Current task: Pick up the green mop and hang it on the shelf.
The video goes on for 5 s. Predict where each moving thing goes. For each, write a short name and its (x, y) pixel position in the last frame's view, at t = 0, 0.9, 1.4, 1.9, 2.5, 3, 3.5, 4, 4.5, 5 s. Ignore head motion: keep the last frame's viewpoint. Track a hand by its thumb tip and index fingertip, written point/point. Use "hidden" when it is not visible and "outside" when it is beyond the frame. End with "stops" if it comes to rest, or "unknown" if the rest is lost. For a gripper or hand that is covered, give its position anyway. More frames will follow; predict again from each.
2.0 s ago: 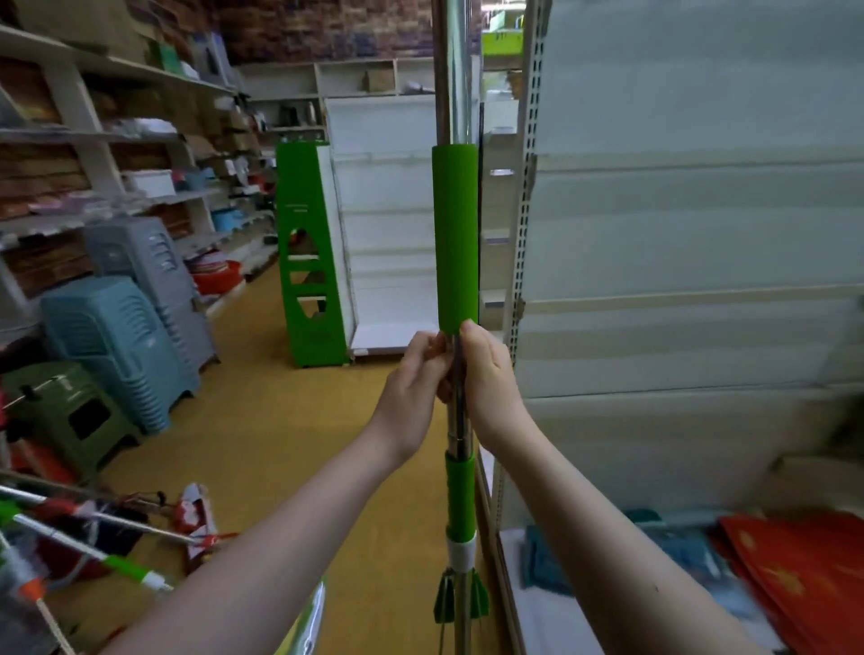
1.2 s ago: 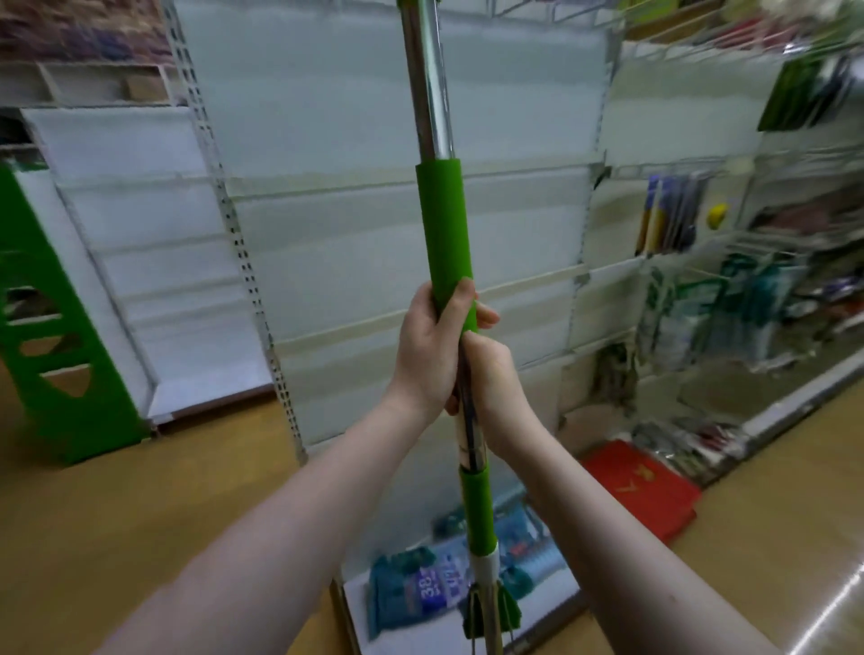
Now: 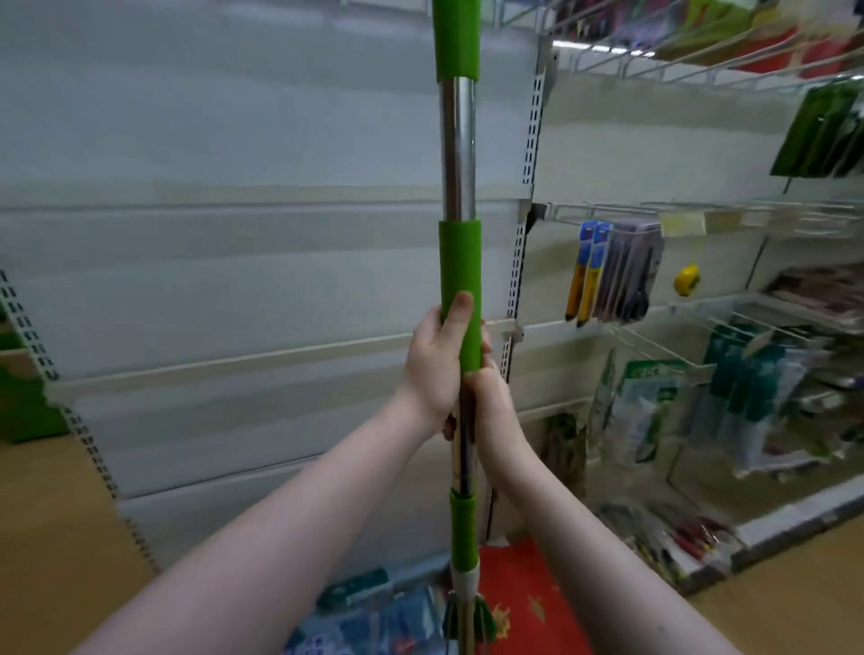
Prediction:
green sponge mop with steel handle: (464, 439) (516, 399) (538, 372) (576, 357) (577, 339) (573, 316) (582, 302) (583, 301) (570, 300) (565, 297)
left hand: (465, 290)/(476, 316) (564, 247)/(566, 270) (580, 223)/(599, 238) (634, 209)/(620, 172) (658, 55)/(630, 88) (668, 18)/(664, 6) outside (659, 2)/outside (640, 12)/outside (627, 10)/outside
right hand: (463, 379)/(444, 377) (548, 156)/(539, 174) (610, 85)/(598, 121) (633, 87)/(619, 123) (613, 97)/(619, 143) (635, 56)/(606, 86) (630, 48)/(621, 72) (620, 53)/(618, 75) (606, 48)/(596, 72) (597, 47)/(586, 69)

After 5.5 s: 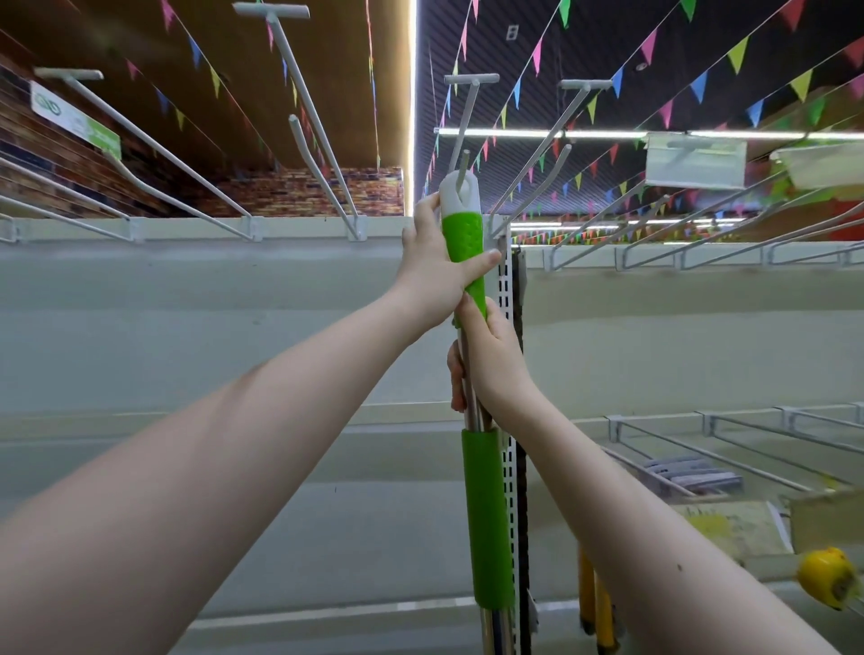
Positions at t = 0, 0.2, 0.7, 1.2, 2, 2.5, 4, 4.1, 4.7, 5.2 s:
green sponge mop with steel handle: (495, 632) (491, 617) (469, 577) (453, 543) (455, 555) (455, 555) hidden hidden hidden hidden
left hand: (500, 246)/(448, 187) (490, 256)/(446, 210) (472, 272)/(450, 278) (459, 287)/(449, 285) (401, 363)/(404, 338) (276, 490)/(297, 453) unknown
right hand: (459, 286)/(449, 316) (459, 290)/(444, 317) (447, 310)/(434, 320) (439, 317)/(428, 323) (461, 380)/(449, 360) (382, 490)/(363, 463) unknown

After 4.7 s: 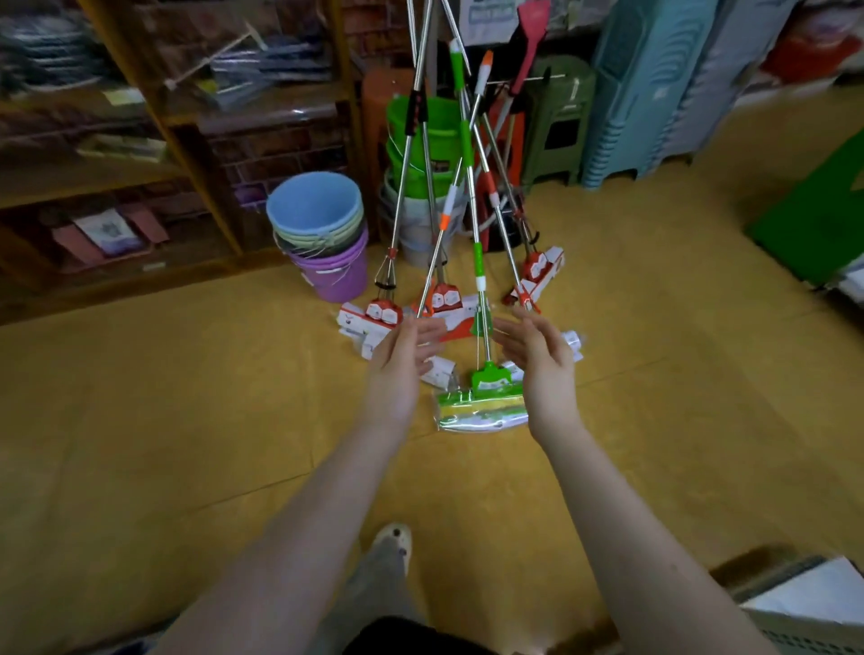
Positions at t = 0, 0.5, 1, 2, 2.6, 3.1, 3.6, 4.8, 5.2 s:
green sponge mop with steel handle: (473, 205) (473, 205) (473, 205) (473, 205) (488, 208) (519, 189) (571, 110) outside hidden
left hand: (410, 318)/(449, 327) (438, 183)/(462, 197) (469, 169)/(484, 171) (474, 205)/(476, 215) (490, 188)/(503, 208) (521, 168)/(533, 193) (575, 82)/(587, 122) outside unknown
right hand: (526, 325)/(509, 315) (511, 206)/(504, 203) (522, 175)/(514, 173) (485, 225)/(483, 231) (487, 213)/(479, 225) (513, 197)/(513, 193) (562, 117)/(567, 104) outside unknown

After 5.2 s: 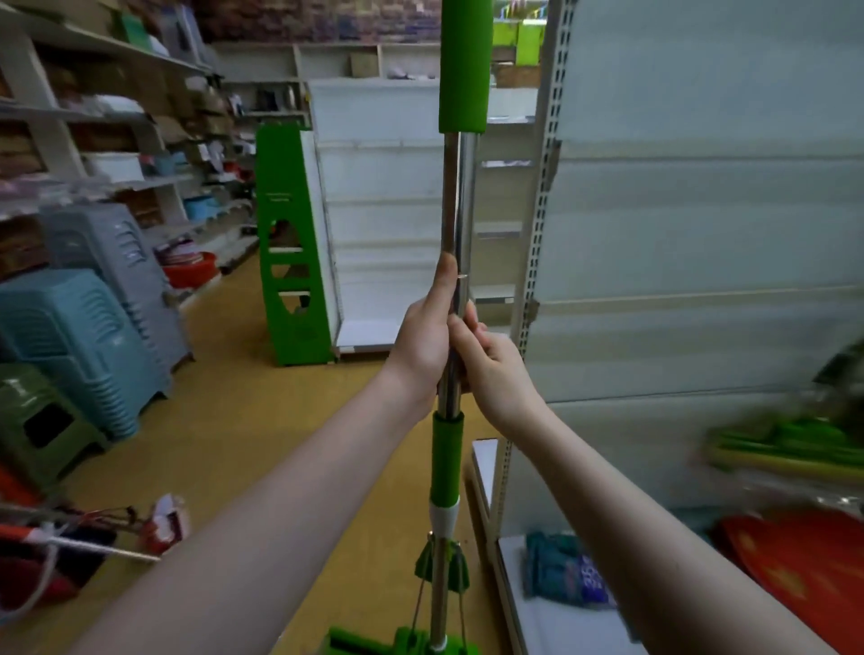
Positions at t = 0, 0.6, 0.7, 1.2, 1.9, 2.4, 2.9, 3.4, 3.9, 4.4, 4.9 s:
green sponge mop with steel handle: (455, 277) (746, 279) (794, 273) outside outside outside outside outside outside outside outside
left hand: (460, 255)/(490, 316) (737, 259)/(772, 322) (789, 252)/(822, 309) outside outside outside outside outside outside outside outside
right hand: (452, 318)/(438, 361) (716, 318)/(726, 319) (758, 313)/(773, 294) outside outside outside outside outside outside outside outside

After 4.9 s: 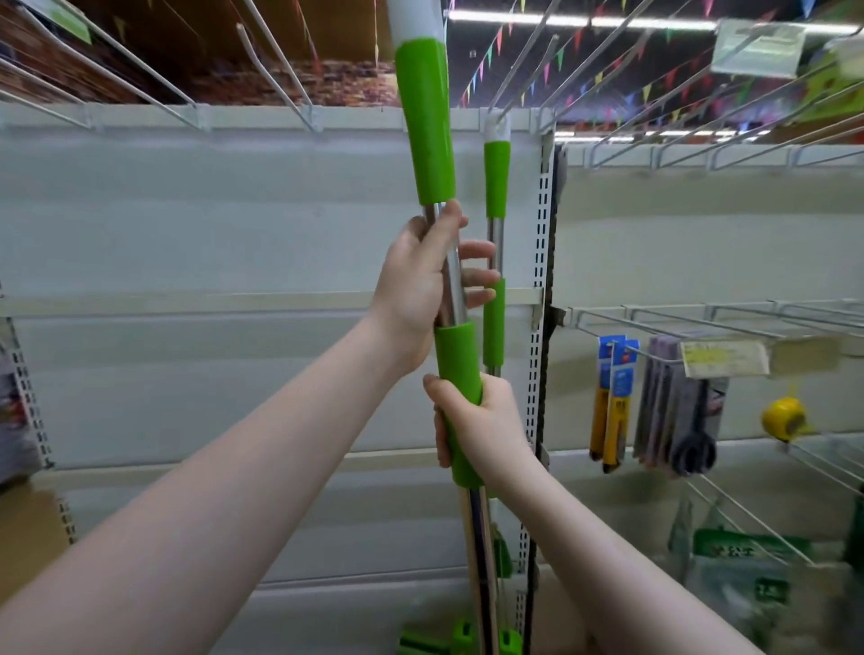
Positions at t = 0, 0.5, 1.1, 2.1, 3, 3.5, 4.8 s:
green sponge mop with steel handle: (482, 581) (509, 586) (524, 550) (592, 472) (560, 415) (547, 413) (524, 427)
left hand: (459, 200)/(472, 225) (518, 205)/(520, 231) (540, 239)/(548, 243) (563, 73)/(560, 101) (547, 92)/(553, 86) (551, 129)/(543, 127) (503, 230)/(491, 216)
right hand: (425, 378)/(444, 407) (502, 345)/(463, 378) (503, 119)/(514, 131) (546, 93)/(560, 112) (541, 104)/(547, 117) (528, 142)/(536, 139) (502, 242)/(520, 210)

